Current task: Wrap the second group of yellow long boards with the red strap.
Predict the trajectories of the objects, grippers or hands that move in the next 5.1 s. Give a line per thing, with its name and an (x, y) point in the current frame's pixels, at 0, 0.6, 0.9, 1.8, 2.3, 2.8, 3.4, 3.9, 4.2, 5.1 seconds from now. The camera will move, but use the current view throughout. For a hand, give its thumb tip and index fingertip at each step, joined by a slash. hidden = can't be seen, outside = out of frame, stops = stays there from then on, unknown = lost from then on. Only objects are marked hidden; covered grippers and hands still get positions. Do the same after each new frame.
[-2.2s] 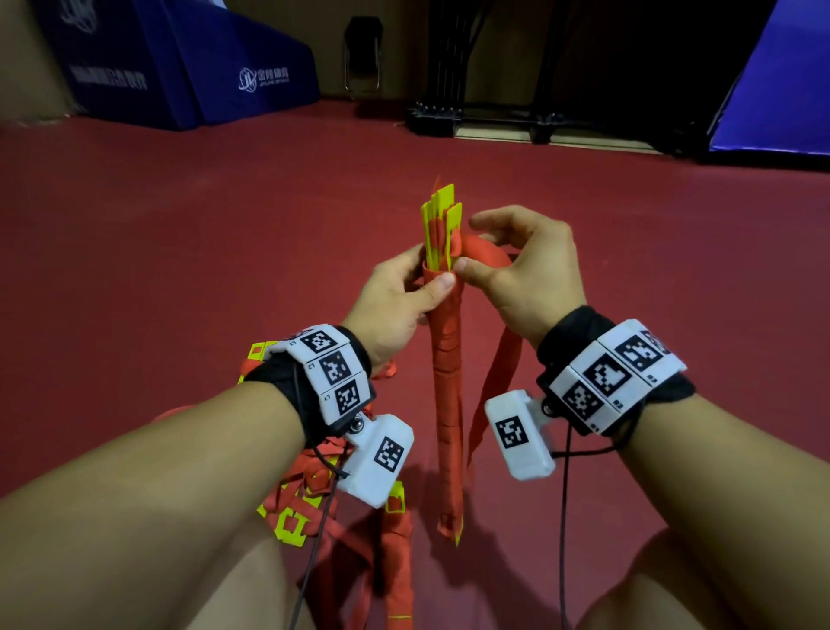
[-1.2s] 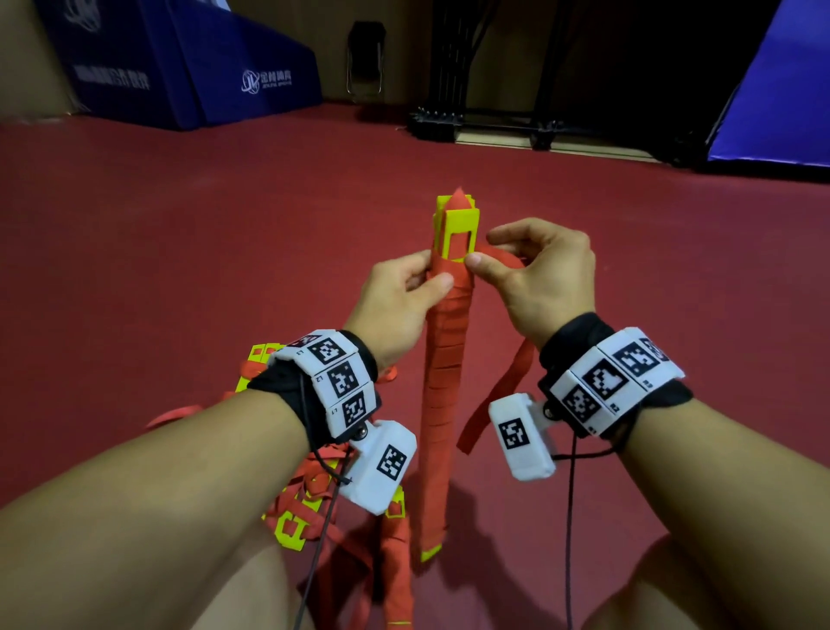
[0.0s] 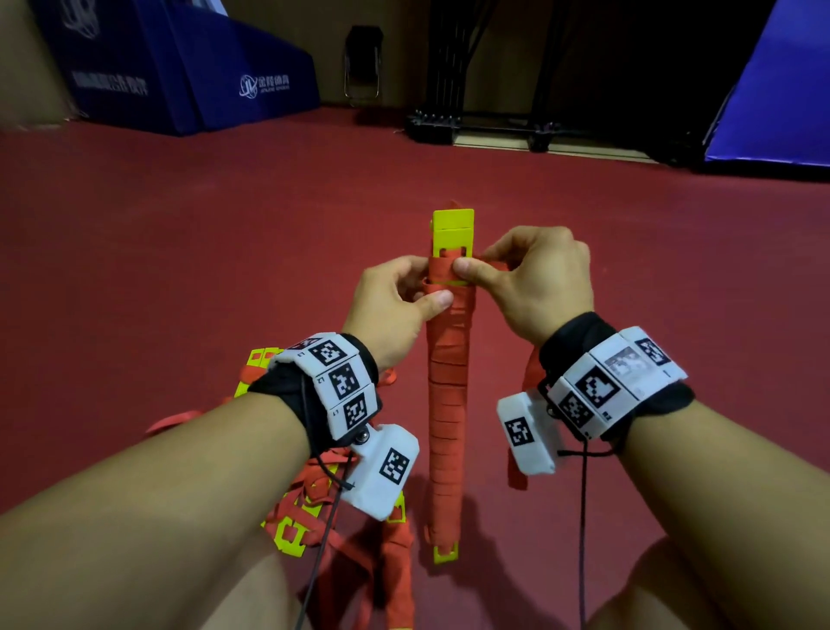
yellow board bundle wrapped in red strap: (449, 377) (446, 350) (446, 369) (455, 361) (447, 361) (423, 381) (435, 368) (441, 369) (428, 369) (424, 395)
left hand: (453, 295)/(451, 269) (459, 313)/(448, 266) (457, 305)/(457, 270) (443, 287)/(435, 283) (463, 292)/(448, 263) (455, 279)/(414, 275) (471, 319)/(422, 288) (446, 295)/(432, 262) (450, 304)/(433, 273) (468, 293)/(426, 279)
right hand: (453, 254)/(481, 262) (409, 278)/(432, 264) (442, 268)/(452, 275) (463, 260)/(470, 253) (466, 258)/(473, 271) (445, 270)/(448, 276) (441, 272)/(447, 263) (452, 266)/(468, 260) (398, 286)/(431, 256) (430, 277)/(457, 268)

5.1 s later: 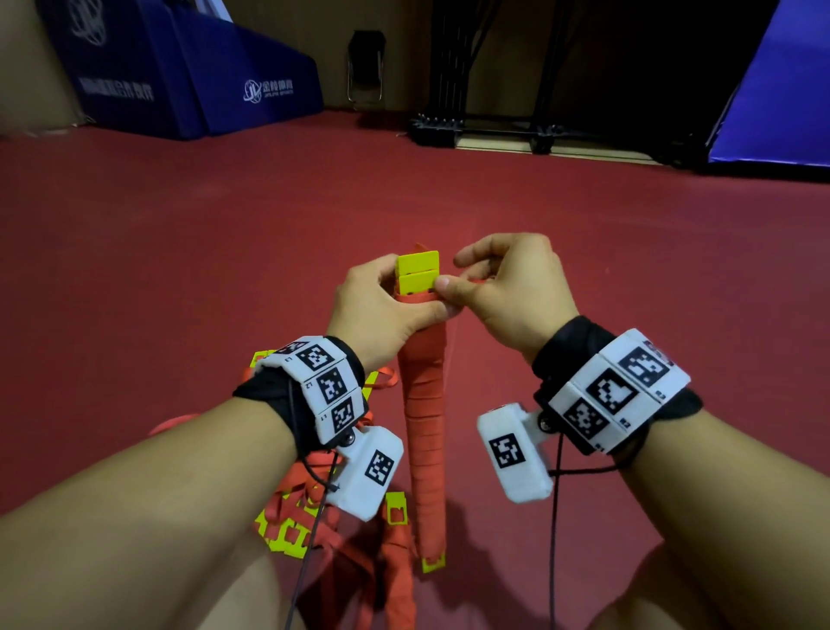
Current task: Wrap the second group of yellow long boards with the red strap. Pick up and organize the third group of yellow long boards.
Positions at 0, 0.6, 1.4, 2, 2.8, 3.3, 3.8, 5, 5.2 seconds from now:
yellow board bundle wrapped in red strap: (424, 396) (450, 365) (415, 399) (448, 345) (439, 408) (407, 442) (396, 514) (397, 598) (398, 601)
left hand: (467, 294)/(426, 281) (457, 332)/(456, 279) (458, 285)/(431, 271) (452, 323)/(436, 284) (440, 285)/(438, 263) (405, 307)/(401, 296) (385, 409)/(388, 386) (394, 486)/(396, 482) (391, 496)/(394, 486)
right hand: (430, 279)/(457, 270) (465, 290)/(457, 273) (447, 278)/(449, 278) (449, 279)/(452, 252) (442, 260)/(444, 231) (410, 323)/(404, 301) (405, 388)/(393, 389) (398, 492)/(393, 495) (401, 497)/(398, 498)

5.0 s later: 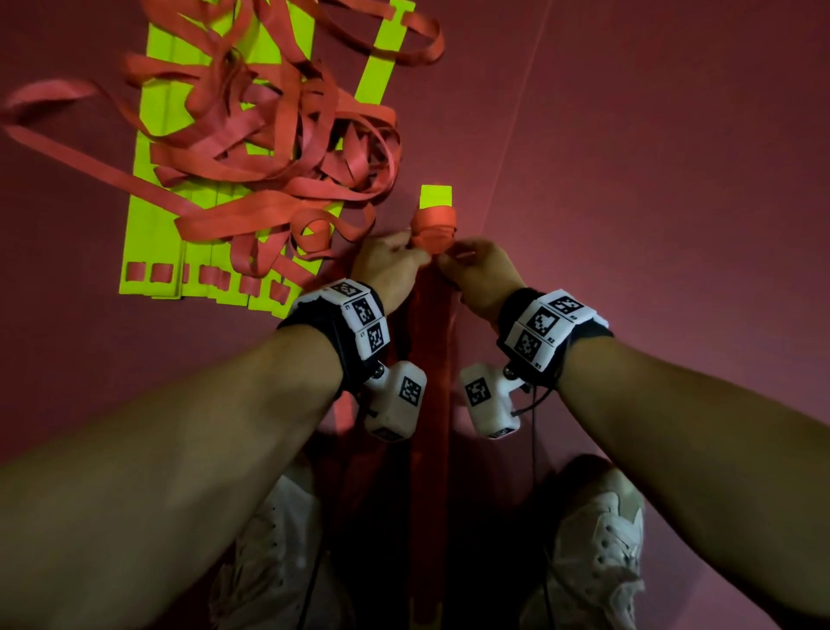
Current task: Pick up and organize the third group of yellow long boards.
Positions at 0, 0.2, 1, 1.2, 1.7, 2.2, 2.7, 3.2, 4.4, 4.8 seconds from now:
yellow board bundle wrapped in red strap: (431, 396) (429, 392) (428, 379) stops
yellow long boards linked by red strap: (233, 149) (233, 149) (207, 134) (205, 144) (204, 148) (208, 137) (172, 57) outside hidden hidden
left hand: (435, 253)/(437, 244) (428, 265)/(431, 246) (240, 237)/(242, 233) (212, 262)/(196, 246) (212, 258)/(181, 279) (183, 258)/(191, 260) (212, 168)/(225, 162) unknown
right hand: (440, 259)/(432, 264) (442, 265)/(436, 263) (295, 236)/(296, 249) (278, 252)/(267, 247) (275, 260)/(272, 248) (249, 260)/(262, 264) (143, 127)/(187, 143) outside unknown

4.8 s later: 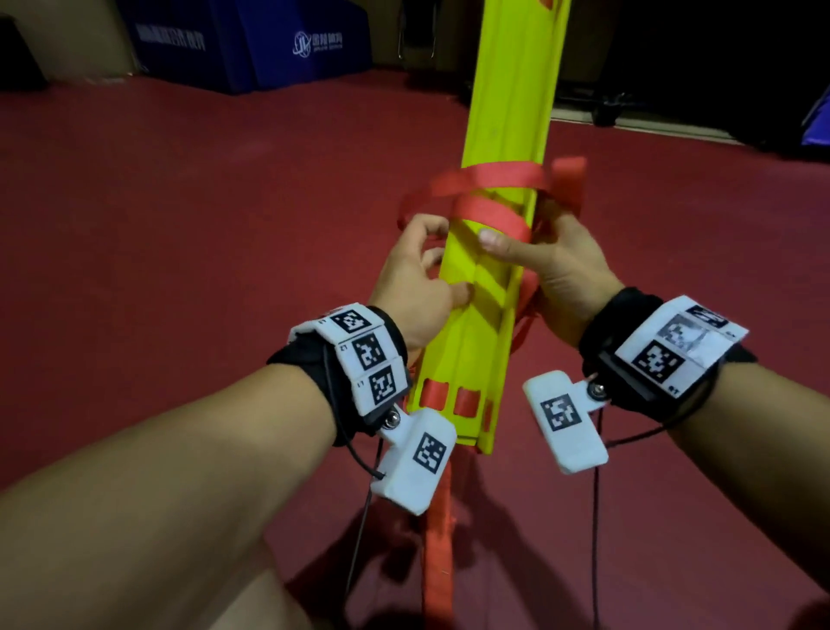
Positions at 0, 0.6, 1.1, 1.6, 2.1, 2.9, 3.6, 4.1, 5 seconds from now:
yellow long boards linked by red strap: (493, 221) (546, 242) (554, 232) (539, 259) (548, 291) (517, 338) (495, 321) (520, 321) (509, 339)
left hand: (462, 298)/(459, 239) (535, 288)/(514, 243) (530, 252)/(537, 251) (527, 271)/(525, 237) (533, 327)/(537, 267) (531, 300)/(525, 254) (501, 290)/(496, 246) (508, 318)/(515, 282) (486, 302)/(490, 276)
right hand: (467, 242)/(495, 212) (523, 290)/(531, 241) (533, 298)/(546, 245) (523, 332)/(534, 264) (545, 254)/(546, 252) (515, 292)/(543, 292) (538, 291)/(564, 245) (552, 265)/(567, 247) (571, 235)/(538, 201)

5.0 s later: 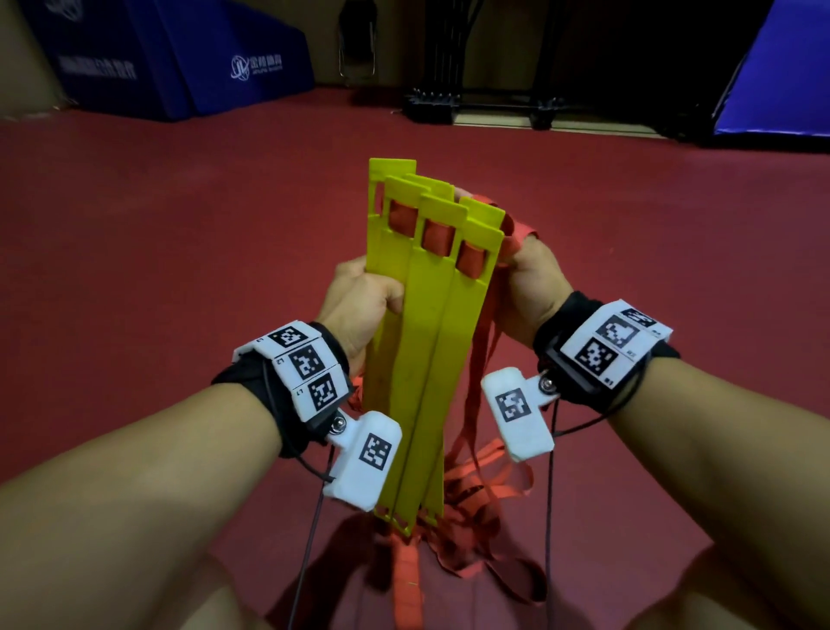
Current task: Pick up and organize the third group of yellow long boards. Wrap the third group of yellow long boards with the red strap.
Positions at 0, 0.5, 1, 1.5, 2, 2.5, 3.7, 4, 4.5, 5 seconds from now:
yellow long boards linked by red strap: (421, 344) (413, 356) (432, 390) (425, 400) (421, 402) (438, 400) (437, 414) (447, 405) (467, 413) (472, 406)
left hand: (401, 310)/(401, 285) (404, 301)/(391, 282) (472, 332)/(418, 250) (436, 333)/(417, 258) (425, 307)/(420, 277) (409, 331)/(409, 283) (442, 341)/(419, 298) (433, 339)/(441, 295) (450, 348)/(462, 298) (453, 323)/(459, 266)
right hand: (455, 241)/(431, 210) (457, 214)/(434, 222) (425, 241)/(427, 259) (480, 235)/(472, 266) (428, 284)/(434, 291) (440, 309)/(458, 283) (433, 300)/(469, 319) (466, 315)/(467, 295) (466, 315)/(466, 287) (484, 272)/(491, 266)

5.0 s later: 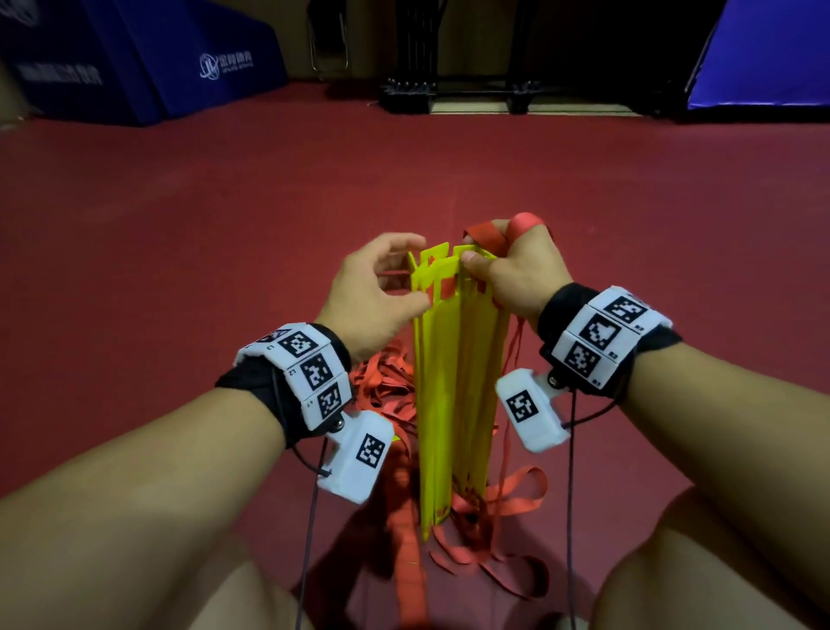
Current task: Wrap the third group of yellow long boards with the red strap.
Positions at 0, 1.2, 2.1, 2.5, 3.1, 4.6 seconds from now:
yellow long boards linked by red strap: (454, 383) (431, 377) (424, 375) (425, 374) (418, 379) (426, 384)
left hand: (428, 304)/(431, 248) (408, 294)/(394, 238) (385, 278)/(371, 252) (371, 255)/(372, 247) (432, 300)/(405, 247) (429, 289)/(422, 271)
right hand: (458, 253)/(465, 247) (436, 253)/(442, 253) (461, 236)/(476, 245) (479, 229)/(487, 235) (425, 242)/(435, 256) (439, 240)/(452, 257)

